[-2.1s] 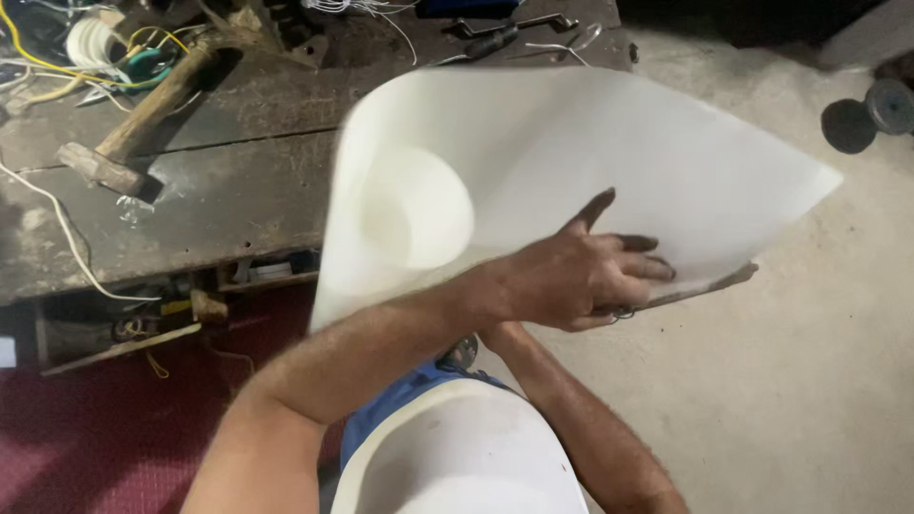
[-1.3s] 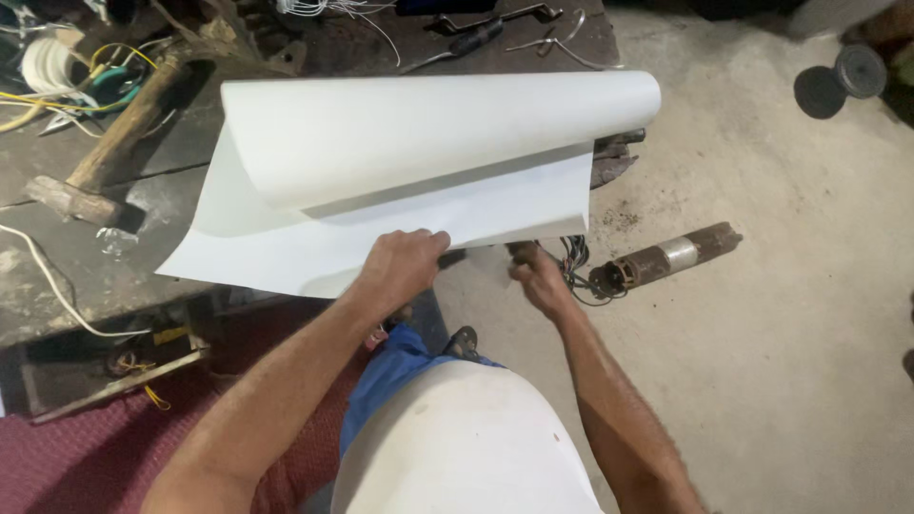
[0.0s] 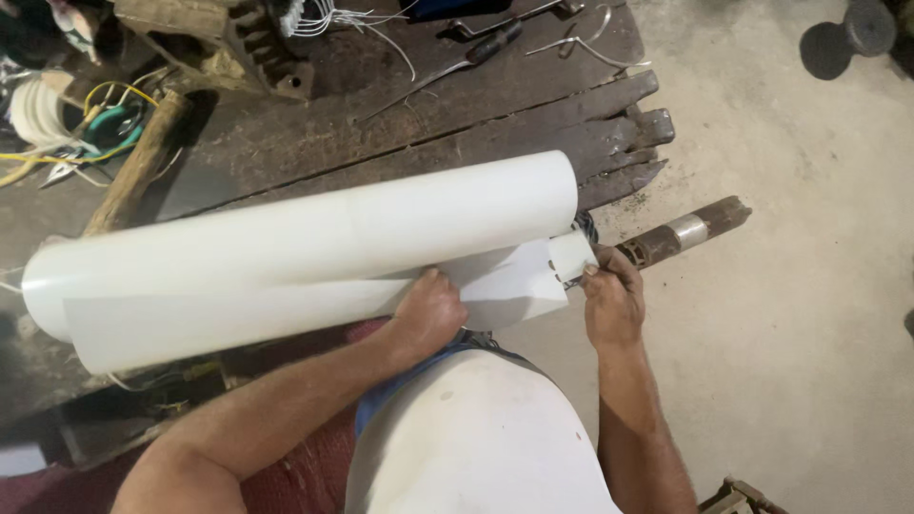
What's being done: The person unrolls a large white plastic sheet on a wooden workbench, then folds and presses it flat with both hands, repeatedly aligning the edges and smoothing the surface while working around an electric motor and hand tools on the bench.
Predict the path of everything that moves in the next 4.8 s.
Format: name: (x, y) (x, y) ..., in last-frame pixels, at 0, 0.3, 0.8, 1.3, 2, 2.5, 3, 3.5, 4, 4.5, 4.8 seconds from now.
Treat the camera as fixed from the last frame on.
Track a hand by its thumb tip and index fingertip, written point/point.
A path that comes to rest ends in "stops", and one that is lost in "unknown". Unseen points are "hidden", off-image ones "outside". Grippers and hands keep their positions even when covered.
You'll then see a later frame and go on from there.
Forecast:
large white plastic sheet roll: (314, 257) (277, 166) (288, 195) (336, 185) (310, 164) (312, 170) (299, 147) (351, 141) (366, 119) (429, 107) (422, 113)
small white plastic strip: (571, 256) (448, 201) (476, 209) (483, 192) (516, 155) (488, 132) (478, 162) (504, 136) (540, 85) (621, 89) (623, 93)
left hand: (453, 316)/(446, 316) (394, 236)/(392, 241) (390, 257)/(396, 253) (426, 236)/(439, 213) (401, 185)/(398, 167) (435, 175)/(417, 142) (437, 145)/(441, 133) (463, 134)/(458, 96) (481, 110)/(483, 83) (457, 234)/(453, 128) (407, 208)/(369, 136)
right hand: (593, 265)/(581, 256) (490, 228)/(490, 233) (519, 224)/(517, 227) (523, 224)/(518, 211) (533, 192)/(538, 193) (524, 159)/(528, 154) (518, 184)/(522, 178) (532, 166)/(533, 150) (571, 115)/(595, 98) (646, 118)/(661, 110) (639, 102)/(642, 89)

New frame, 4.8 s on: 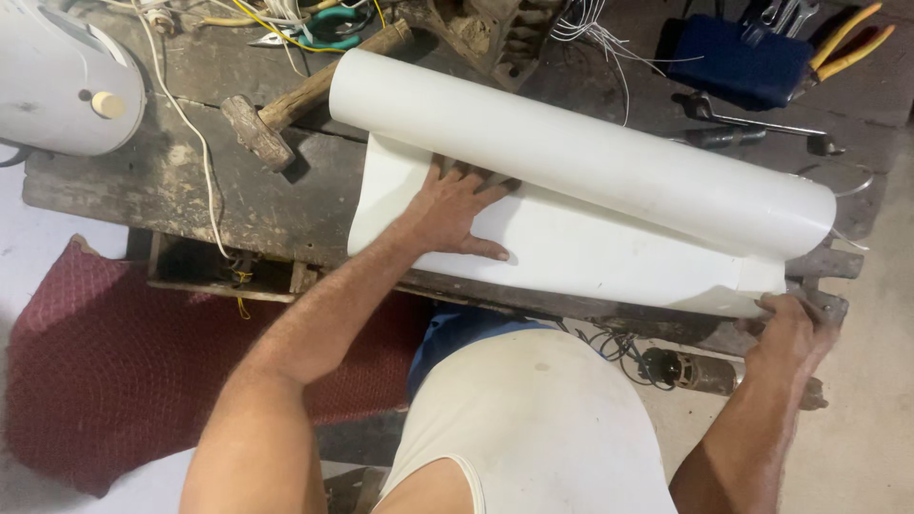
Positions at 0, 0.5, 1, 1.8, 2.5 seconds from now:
large white plastic sheet roll: (571, 186) (580, 170) (549, 172) (553, 172) (553, 187)
small white plastic strip: (760, 278) (755, 244) (606, 246) (621, 261) (794, 301)
left hand: (508, 263)/(515, 180) (550, 258)/(545, 167) (533, 262)/(528, 161) (537, 266)/(535, 172) (546, 235)/(554, 188)
right hand: (769, 299)/(780, 286) (764, 293)/(758, 282) (627, 284)/(635, 271) (644, 304)/(650, 299) (766, 339)/(770, 333)

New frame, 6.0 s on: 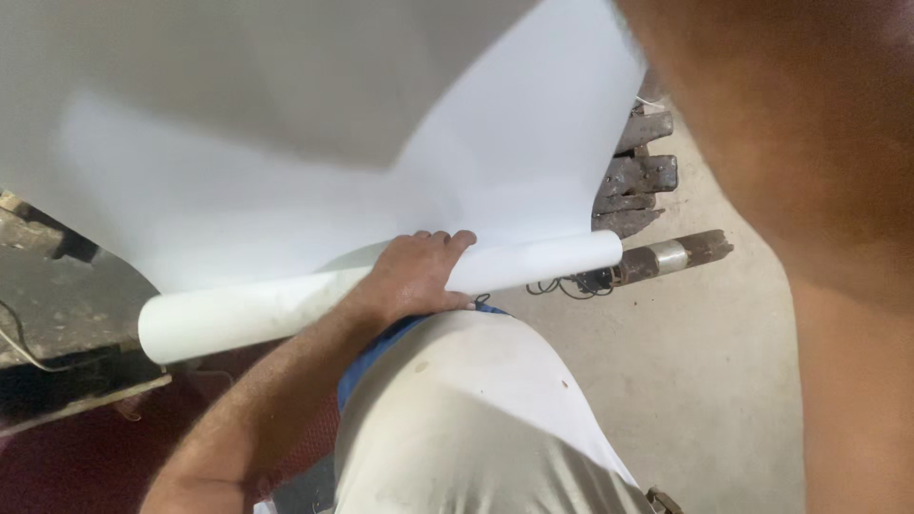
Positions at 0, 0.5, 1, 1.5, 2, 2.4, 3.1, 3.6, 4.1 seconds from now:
large white plastic sheet roll: (357, 157) (315, 152) (298, 134) (313, 144) (323, 155) (320, 150) (405, 136) (322, 178) (341, 159)
small white plastic strip: hidden hidden hidden (545, 150) (526, 198) (527, 172) (540, 161) (531, 168) (527, 194)
left hand: (468, 309)/(463, 241) (440, 265)/(437, 255) (392, 175)/(396, 126) (400, 163)/(397, 115) (403, 166)/(396, 121) (365, 193)/(354, 153) (399, 228)/(388, 194) (464, 200)/(452, 164) (532, 175)/(521, 156)

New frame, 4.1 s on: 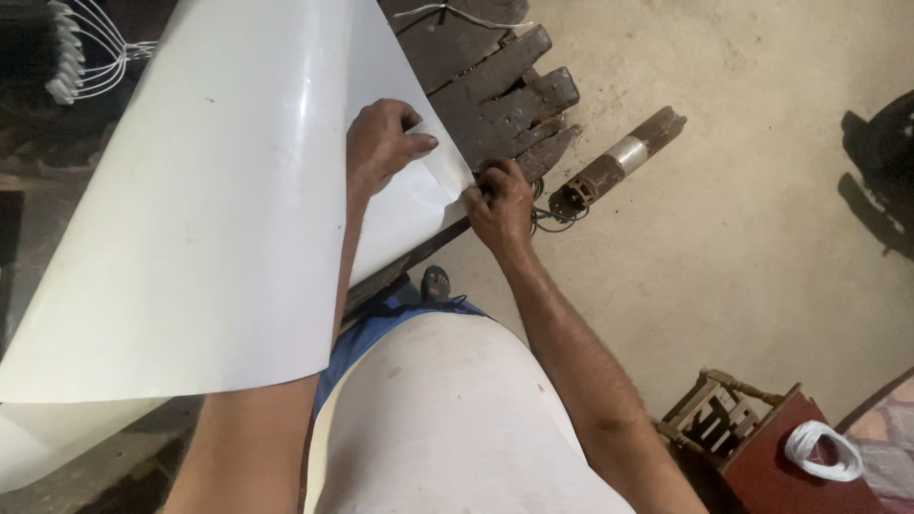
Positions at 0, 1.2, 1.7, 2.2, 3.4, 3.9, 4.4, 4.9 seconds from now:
large white plastic sheet roll: (243, 214) (233, 213) (235, 196) (228, 193) (218, 151) (232, 98) (229, 81) (244, 80)
small white plastic strip: (444, 163) (451, 170) (452, 172) (452, 173) (424, 125) (441, 128) stops
left hand: (438, 142)/(421, 128) (435, 144)/(428, 133) (436, 144)/(426, 135) (433, 144)/(425, 132) (400, 91)/(394, 86) (418, 95)/(414, 91) stops
right hand: (471, 189)/(475, 183) (481, 202)/(476, 204) (480, 202)/(477, 202) (479, 204)/(481, 207) (436, 170)/(467, 142) (431, 201)/(435, 163) (426, 205)/(436, 167) (432, 201)/(438, 164)

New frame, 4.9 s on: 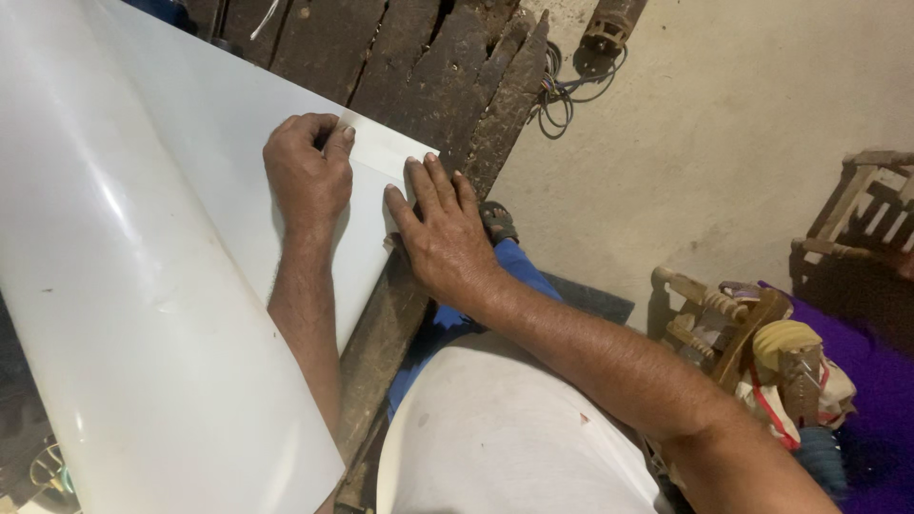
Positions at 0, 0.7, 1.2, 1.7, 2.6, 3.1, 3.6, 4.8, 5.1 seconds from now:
large white plastic sheet roll: (179, 236) (186, 254) (202, 256) (194, 252) (237, 316) (250, 341) (240, 266) (236, 289) (239, 293)
small white plastic strip: (387, 151) (388, 147) (385, 134) (386, 132) (385, 128) (383, 127) (378, 104) (369, 99) (370, 112)
left hand: (345, 130)/(339, 129) (351, 127)/(345, 126) (365, 122)/(326, 88) (364, 112)/(331, 102) (400, 231)/(379, 196) (399, 192)/(378, 171) (332, 333)/(262, 327) (281, 346)/(229, 347) (275, 366)/(234, 367)
right hand: (407, 230)/(395, 190) (408, 213)/(416, 175) (411, 197)/(418, 166) (412, 193)/(418, 160) (411, 182)/(416, 160) (411, 172)/(424, 154) (404, 154)/(429, 125) (400, 152)/(420, 116) (393, 165)/(416, 132)

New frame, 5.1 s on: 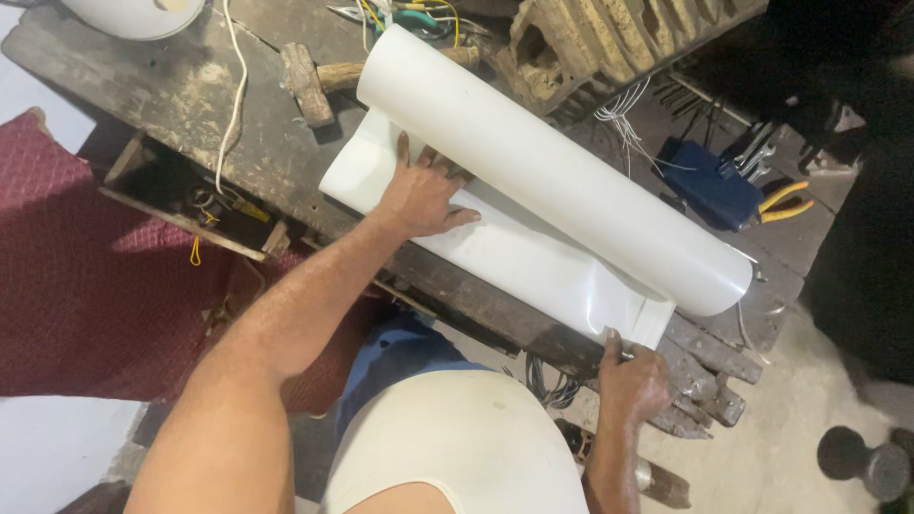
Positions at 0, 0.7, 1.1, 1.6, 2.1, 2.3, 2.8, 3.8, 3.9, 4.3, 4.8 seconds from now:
large white plastic sheet roll: (528, 200) (507, 213) (509, 215) (530, 214) (530, 201) (516, 190) (515, 184) (515, 170) (516, 166) (510, 195) (515, 253)
small white plastic strip: (650, 323) (648, 326) (665, 326) (689, 359) (473, 213) (490, 198) (465, 188) (449, 166) (465, 164) (548, 216) (556, 274)
left hand: (471, 217)/(463, 176) (587, 326)/(606, 292) (590, 322)/(603, 294) (595, 325)/(608, 296) (618, 316)/(623, 282) (559, 306)/(561, 269) (473, 251)/(465, 212) (469, 236)/(454, 201) (471, 232)/(456, 196) (463, 260)/(442, 238) (477, 304)/(456, 252)
right hand: (610, 331)/(628, 349) (602, 334)/(635, 350) (644, 337)/(673, 354) (676, 369)/(677, 379) (502, 225)/(507, 215) (509, 210)/(517, 202) (487, 193)/(490, 188) (450, 169)/(446, 154) (466, 169)/(465, 157) (543, 217)/(537, 193) (572, 281)/(569, 264)

